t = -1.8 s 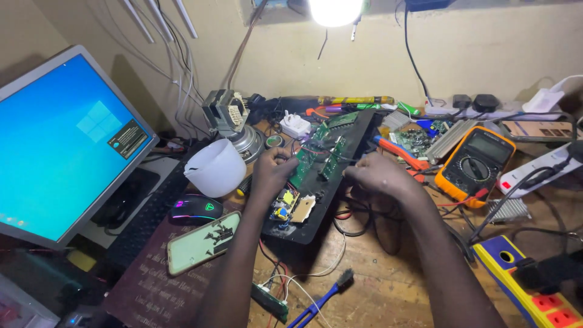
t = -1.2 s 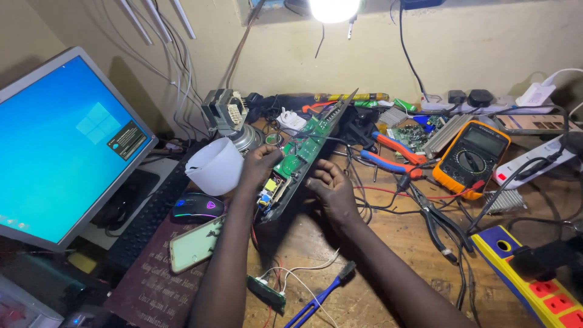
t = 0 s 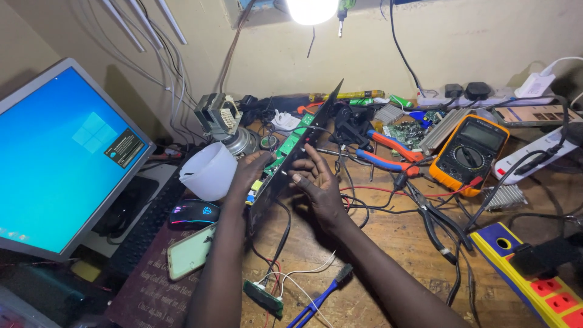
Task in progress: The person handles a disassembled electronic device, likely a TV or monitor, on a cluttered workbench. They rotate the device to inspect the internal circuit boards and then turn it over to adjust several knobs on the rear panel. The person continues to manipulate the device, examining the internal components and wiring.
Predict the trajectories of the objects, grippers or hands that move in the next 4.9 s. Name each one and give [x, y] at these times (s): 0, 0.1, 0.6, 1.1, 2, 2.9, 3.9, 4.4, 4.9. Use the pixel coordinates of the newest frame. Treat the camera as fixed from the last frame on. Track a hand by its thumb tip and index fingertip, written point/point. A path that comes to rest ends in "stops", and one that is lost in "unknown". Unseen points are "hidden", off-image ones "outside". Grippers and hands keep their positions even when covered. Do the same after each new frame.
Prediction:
black amplifier panel with circuit boards: [290, 159] [288, 157] [288, 158] [287, 159] [284, 157] [287, 159] [315, 168] [315, 172] [309, 171]
left hand: [273, 153]/[275, 156] [272, 152]/[273, 157] [269, 153]/[270, 157] [269, 156]/[277, 165] [263, 150]/[267, 157] [274, 155]/[274, 161] [291, 163]/[292, 163] [290, 165]/[289, 163] [286, 164]/[284, 162]
right hand: [295, 177]/[309, 145] [292, 179]/[303, 149] [280, 201]/[276, 194] [281, 196]/[277, 189] [279, 199]/[278, 184] [323, 155]/[333, 137] [340, 108]/[340, 110] [345, 122]/[345, 127] [341, 123]/[338, 123]

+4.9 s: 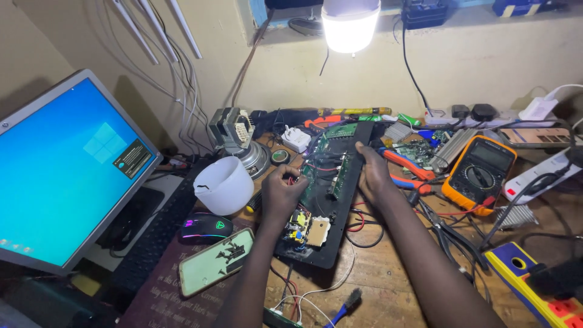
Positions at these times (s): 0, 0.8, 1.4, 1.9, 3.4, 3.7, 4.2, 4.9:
left hand: [303, 182]/[300, 180] [297, 175]/[296, 168] [298, 176]/[297, 170] [295, 171]/[291, 158] [318, 178]/[315, 177] [309, 173]/[310, 172] [297, 178]/[291, 170] [292, 196]/[291, 200]
right hand: [355, 142]/[352, 142] [356, 182]/[355, 179] [336, 180]/[325, 158] [345, 172]/[339, 167] [342, 174]/[344, 180] [392, 156]/[386, 159] [414, 167]/[424, 166] [358, 183]/[371, 158]

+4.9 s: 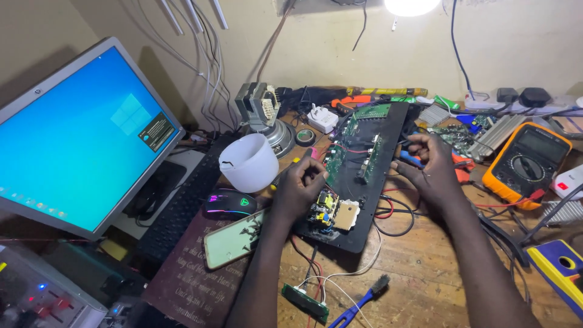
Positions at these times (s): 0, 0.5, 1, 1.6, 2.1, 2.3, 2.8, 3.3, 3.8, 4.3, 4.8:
black amplifier panel with circuit boards: [357, 173] [354, 174] [358, 176] [362, 171] [360, 171] [359, 172] [369, 154] [381, 142] [354, 133] [381, 153] [387, 169]
pink and black screwdriver: hidden [308, 162] [315, 158] [319, 159] hidden hidden hidden hidden hidden [330, 180] [330, 180]
left hand: [325, 174]/[323, 178] [315, 165]/[314, 161] [325, 167]/[328, 166] [319, 155]/[311, 146] [308, 160]/[316, 157] [318, 169]/[324, 153] [321, 166]/[324, 142] [330, 194]/[342, 145] [319, 187]/[327, 132] [397, 212]/[401, 166] [413, 223]/[410, 188]
right hand: [395, 164]/[410, 139] [465, 166]/[453, 135] [376, 154]/[367, 171] [392, 156]/[388, 165] [388, 154]/[387, 167] [385, 156]/[385, 170] [399, 149]/[392, 149] [404, 156]/[399, 147] [395, 148]/[394, 138] [397, 159]/[389, 166] [409, 173]/[406, 173]

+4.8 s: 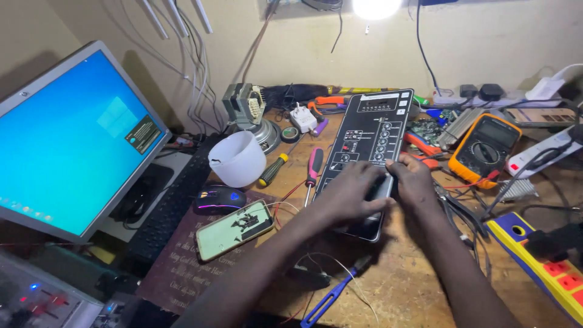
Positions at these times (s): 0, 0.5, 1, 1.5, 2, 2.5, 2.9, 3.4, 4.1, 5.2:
black amplifier panel with circuit boards: [366, 157] [383, 141] [416, 116] [449, 107] [378, 175] [383, 175] [385, 177] [381, 177] stops
small green circuit board with wires: [308, 277] [308, 277] [308, 277] [326, 239] [313, 237] [308, 236] [308, 207] [303, 198] [305, 199] [312, 195]
left hand: [390, 202]/[386, 172] [311, 194]/[299, 171] [331, 239]/[336, 233] [321, 200]/[322, 196] [293, 188]/[303, 186] [294, 233]/[305, 221] [300, 219]/[298, 216] [291, 212]/[292, 224] [291, 220]/[292, 225] [304, 193]/[305, 193]
right hand: [386, 160]/[383, 160] [417, 147]/[413, 145] [418, 145]/[424, 141] [447, 142]/[455, 133] [402, 162]/[401, 155] [412, 163]/[407, 160] stops

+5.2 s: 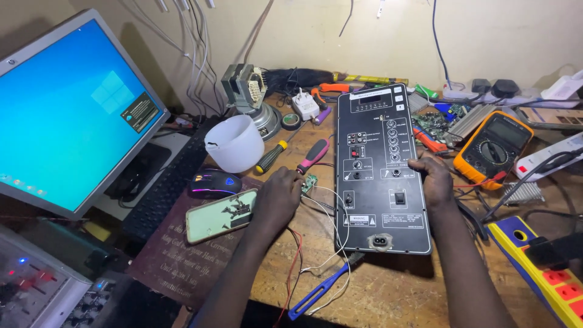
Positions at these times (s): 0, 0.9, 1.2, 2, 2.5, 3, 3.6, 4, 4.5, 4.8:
white plastic cup: [234, 143] [234, 143] [234, 143] [232, 143] [237, 152] [235, 144] [242, 145] [245, 149] [227, 141] [244, 143]
small green circuit board with wires: [308, 184] [310, 184] [311, 184] [296, 193] stops
handful of small black knobs: hidden hidden hidden [235, 146] [236, 167] hidden hidden hidden [316, 149] [331, 146]
left hand: [300, 182]/[302, 182] [302, 190]/[310, 185] [300, 188]/[308, 189] [236, 166]/[237, 157] [241, 181]/[248, 177] [228, 189]/[230, 189] [231, 180]/[221, 171] [238, 178]/[219, 160] [249, 167]/[245, 157] [344, 145]/[336, 132]
right hand: [411, 159]/[407, 155] [408, 160]/[403, 156] [410, 161]/[405, 157] [405, 163]/[410, 147] [294, 143]/[281, 134] [222, 176]/[231, 173] [230, 141]/[231, 155] [227, 139]/[231, 152] [307, 117]/[306, 135] [339, 123]/[336, 136]

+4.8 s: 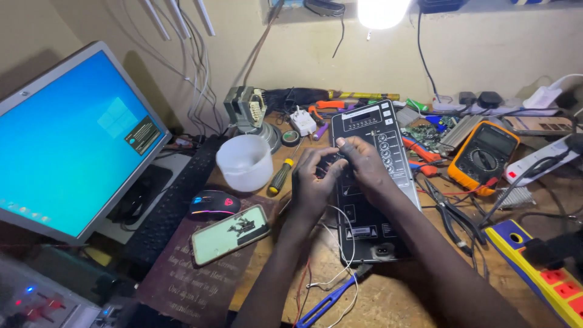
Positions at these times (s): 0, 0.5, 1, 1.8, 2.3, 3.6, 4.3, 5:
left hand: [344, 161]/[336, 149] [345, 179]/[349, 172] [362, 175]/[354, 177] [375, 181]/[356, 176] [342, 173]/[340, 159] [337, 161]/[342, 162] [360, 186]/[359, 172] [356, 183]/[355, 164]
right hand: [338, 140]/[335, 152] [433, 130]/[425, 143] [414, 142]/[408, 155] stops

